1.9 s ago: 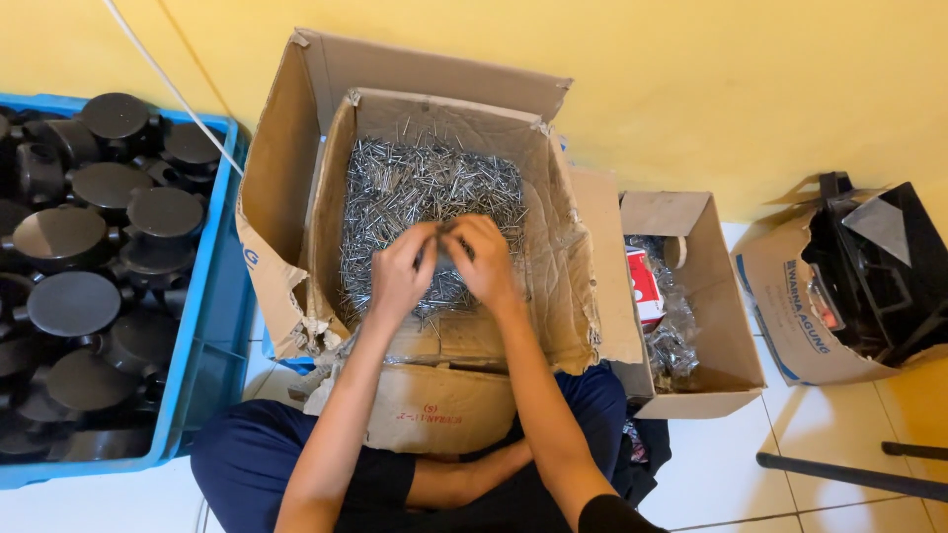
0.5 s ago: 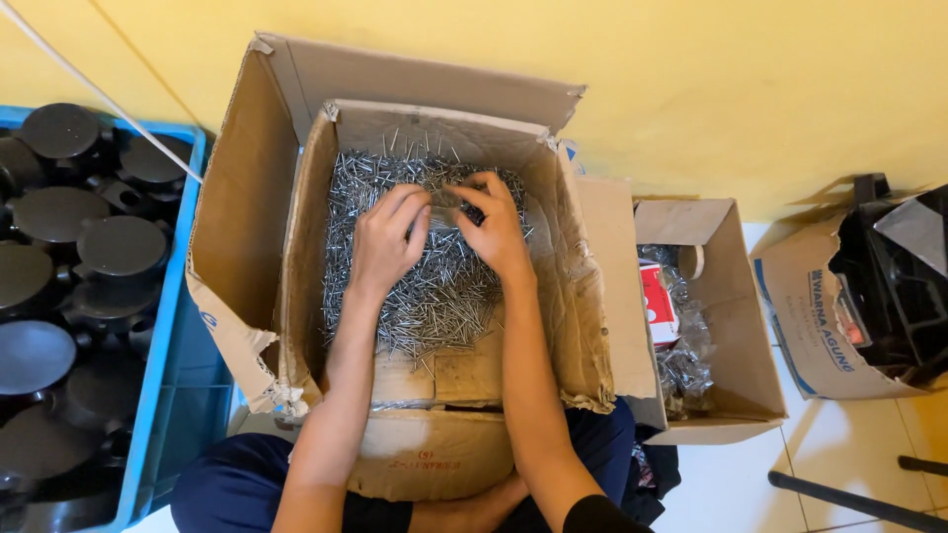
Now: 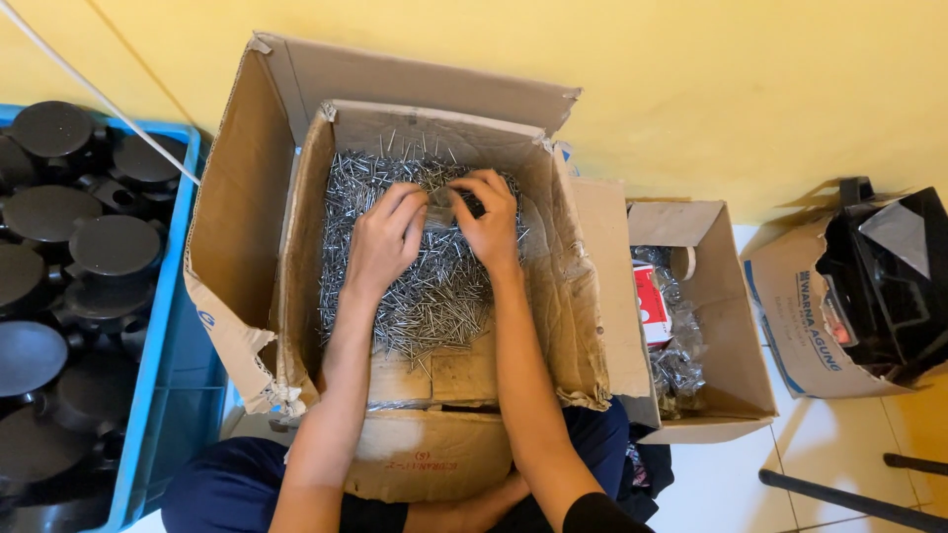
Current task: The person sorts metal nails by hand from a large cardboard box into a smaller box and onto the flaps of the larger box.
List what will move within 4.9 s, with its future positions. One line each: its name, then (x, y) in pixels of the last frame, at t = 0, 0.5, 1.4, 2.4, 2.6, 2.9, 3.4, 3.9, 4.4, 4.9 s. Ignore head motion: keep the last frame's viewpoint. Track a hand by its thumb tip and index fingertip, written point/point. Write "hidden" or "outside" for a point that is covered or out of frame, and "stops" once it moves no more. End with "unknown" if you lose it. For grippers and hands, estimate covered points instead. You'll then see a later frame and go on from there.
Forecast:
left hand: (420, 206)/(427, 207) (427, 210)/(433, 209) (428, 210)/(434, 211) (428, 213)/(433, 217) (428, 214)/(432, 218) (427, 216)/(431, 219) (425, 218)/(426, 221) (426, 225)/(426, 224) (424, 220)/(424, 225) (425, 217)/(425, 225)
right hand: (451, 192)/(448, 184) (491, 180)/(486, 174) (443, 203)/(438, 197) (435, 213)/(433, 225) (432, 211)/(432, 228) (435, 212)/(438, 233) (432, 210)/(434, 229) (430, 212)/(433, 228) (468, 188)/(460, 179) (455, 199)/(449, 190)

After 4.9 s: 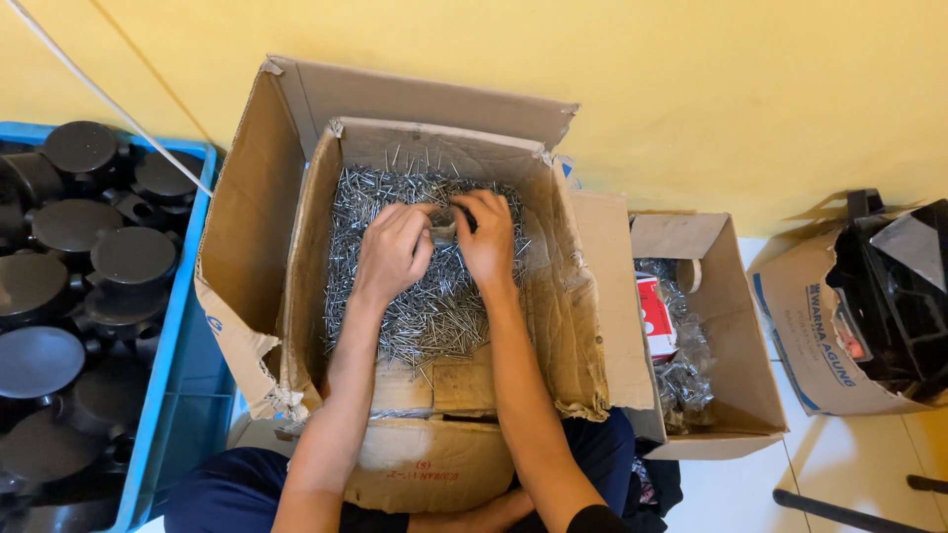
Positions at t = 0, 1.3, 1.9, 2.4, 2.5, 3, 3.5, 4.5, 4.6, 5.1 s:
right hand: (456, 210)/(450, 202) (470, 217)/(476, 242) (457, 230)/(462, 222) (458, 214)/(454, 201) (461, 211)/(452, 194) (450, 210)/(443, 195) (446, 210)/(439, 199) (450, 214)/(437, 202) (450, 215)/(438, 202) (472, 207)/(455, 196)

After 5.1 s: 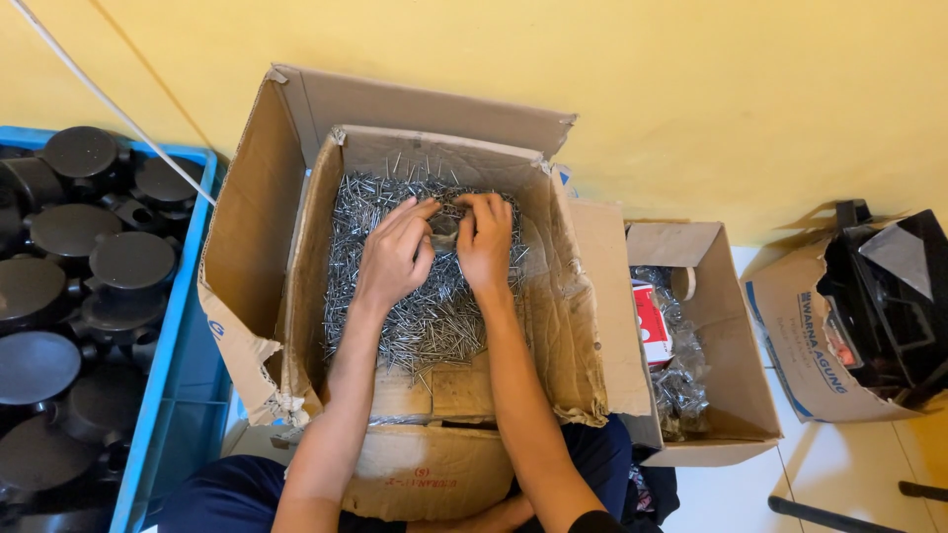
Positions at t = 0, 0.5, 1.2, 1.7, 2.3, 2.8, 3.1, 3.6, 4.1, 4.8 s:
right hand: (472, 213)/(456, 203) (487, 213)/(471, 217) (473, 217)/(453, 220) (453, 216)/(451, 201) (461, 212)/(449, 200) (439, 223)/(441, 203) (442, 228)/(438, 218) (443, 231)/(434, 227) (443, 232)/(436, 230) (465, 210)/(457, 198)

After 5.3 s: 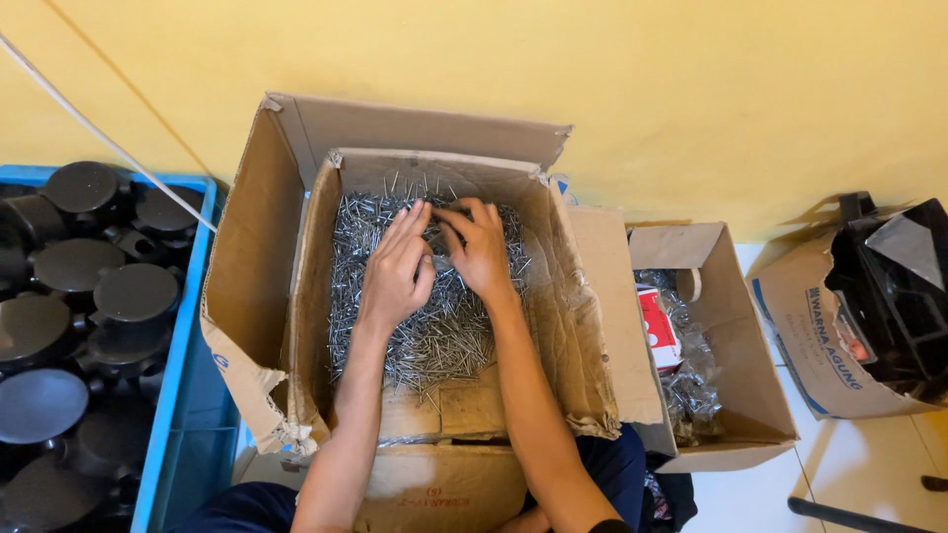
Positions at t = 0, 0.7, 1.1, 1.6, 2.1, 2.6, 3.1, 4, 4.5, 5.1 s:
right hand: (444, 227)/(435, 213) (442, 234)/(435, 223) (449, 231)/(437, 222) (467, 225)/(449, 215) (470, 223)/(466, 189) (469, 227)/(450, 213) (448, 220)/(441, 210) (438, 237)/(438, 222) (441, 243)/(441, 237) (425, 258)/(426, 257)

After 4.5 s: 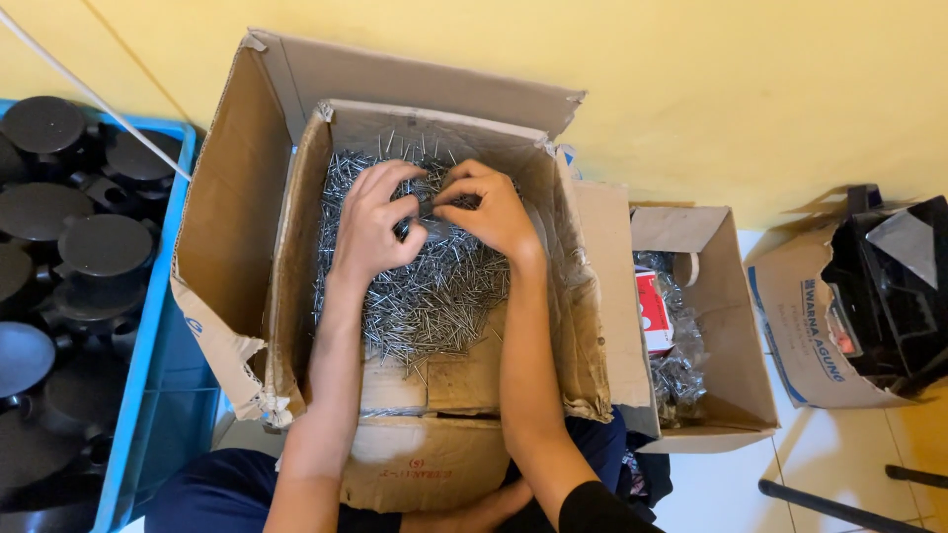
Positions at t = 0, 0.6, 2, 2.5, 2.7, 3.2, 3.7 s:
left hand: (413, 222)/(411, 220) (419, 223)/(416, 220) (420, 225)/(414, 217) (425, 227)/(421, 223) (425, 224)/(424, 221) (435, 226)/(434, 224) (418, 219)/(415, 221)
right hand: (438, 211)/(437, 204) (420, 227)/(420, 225) (448, 198)/(445, 190) (452, 194)/(448, 186) (450, 186)/(451, 168) (436, 205)/(433, 190) (436, 209)/(431, 199)

